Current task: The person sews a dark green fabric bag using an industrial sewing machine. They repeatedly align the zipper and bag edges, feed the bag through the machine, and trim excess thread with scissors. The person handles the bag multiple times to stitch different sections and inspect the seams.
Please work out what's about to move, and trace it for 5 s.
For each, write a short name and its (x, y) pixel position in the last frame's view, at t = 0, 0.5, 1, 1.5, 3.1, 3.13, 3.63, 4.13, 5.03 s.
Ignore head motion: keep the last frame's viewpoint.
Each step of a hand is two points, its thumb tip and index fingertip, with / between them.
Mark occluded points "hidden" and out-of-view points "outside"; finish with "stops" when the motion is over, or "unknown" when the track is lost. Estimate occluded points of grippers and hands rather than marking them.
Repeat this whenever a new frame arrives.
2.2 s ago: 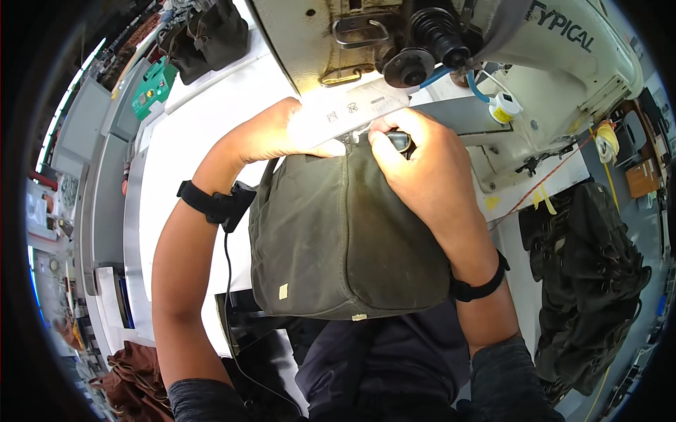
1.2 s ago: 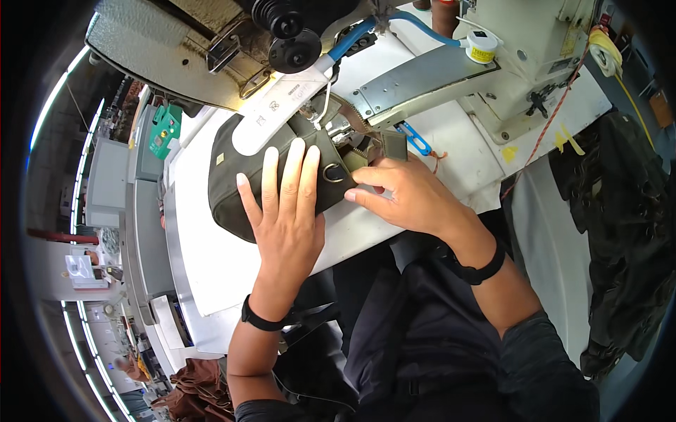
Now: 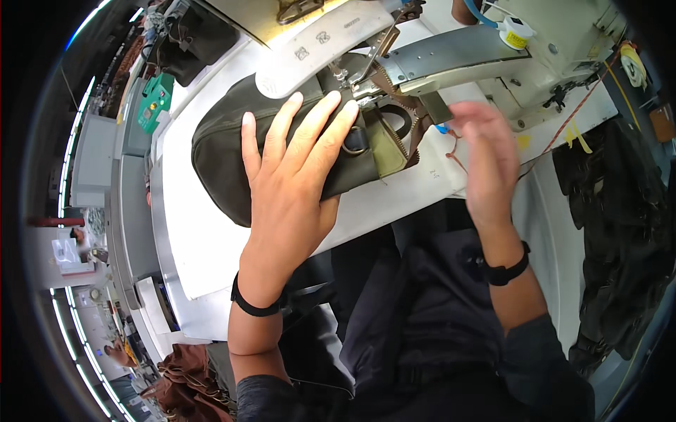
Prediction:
dark green fabric bag: (290, 148) (294, 149) (287, 153) (285, 140) (284, 139) (283, 137) (280, 137) (285, 125) (284, 116)
left hand: (313, 183)/(353, 111) (311, 181)/(352, 110) (346, 190)/(346, 119) (346, 166)/(338, 101) (350, 115)/(340, 122) (348, 112)/(338, 117) (335, 112)/(325, 101) (325, 92)/(319, 89) (338, 145)/(349, 103)
right hand: (450, 128)/(444, 107) (359, 164)/(363, 129) (373, 169)/(349, 132) (365, 148)/(347, 119) (373, 131)/(364, 127) (372, 133)/(363, 128) (365, 139)/(357, 128) (366, 120)/(357, 121) (375, 96)/(393, 125)

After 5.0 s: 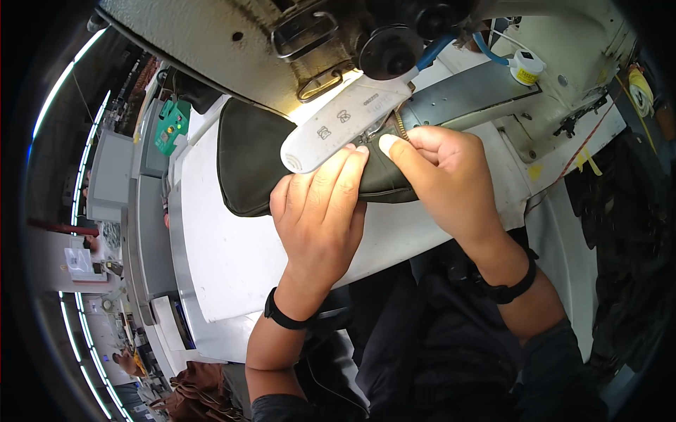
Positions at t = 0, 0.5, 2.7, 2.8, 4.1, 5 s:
dark green fabric bag: (301, 167) (294, 146) (298, 137) (298, 138) (369, 148) (355, 135)
left hand: (354, 191)/(363, 154) (346, 184)/(362, 155) (345, 181)/(362, 154) (346, 181)/(362, 154) (363, 178)/(348, 144) (347, 174)/(357, 150)
right hand: (388, 145)/(405, 174) (411, 140)/(401, 113) (392, 130)/(393, 122) (393, 130)/(393, 122) (408, 98)/(417, 83) (377, 101)/(399, 88)

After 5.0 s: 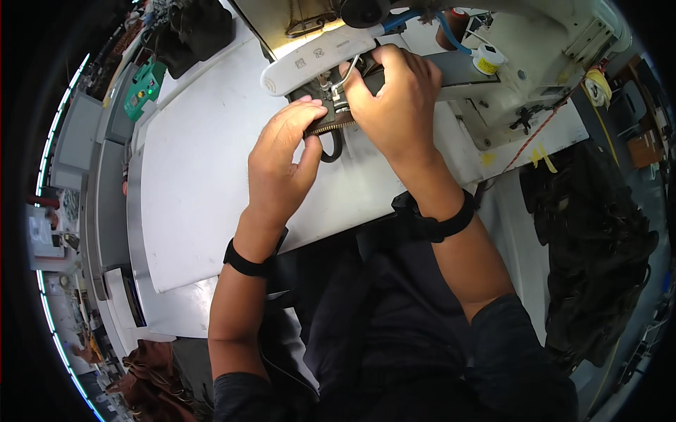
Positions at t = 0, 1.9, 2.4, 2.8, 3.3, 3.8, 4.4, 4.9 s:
dark green fabric bag: (322, 97) (291, 64) (289, 65) (294, 53) (240, 104) (226, 158) (237, 161) (236, 158)
blue thread snips: hidden (397, 129) (397, 129) (397, 129) (397, 129) (398, 130) (346, 171) (355, 163)
left hand: (309, 133)/(322, 109) (321, 118)/(324, 107) (329, 136)/(324, 98) (308, 96)/(324, 77) (257, 138)/(265, 115) (272, 211)/(289, 185) (287, 214)/(302, 187) (288, 215)/(303, 186)

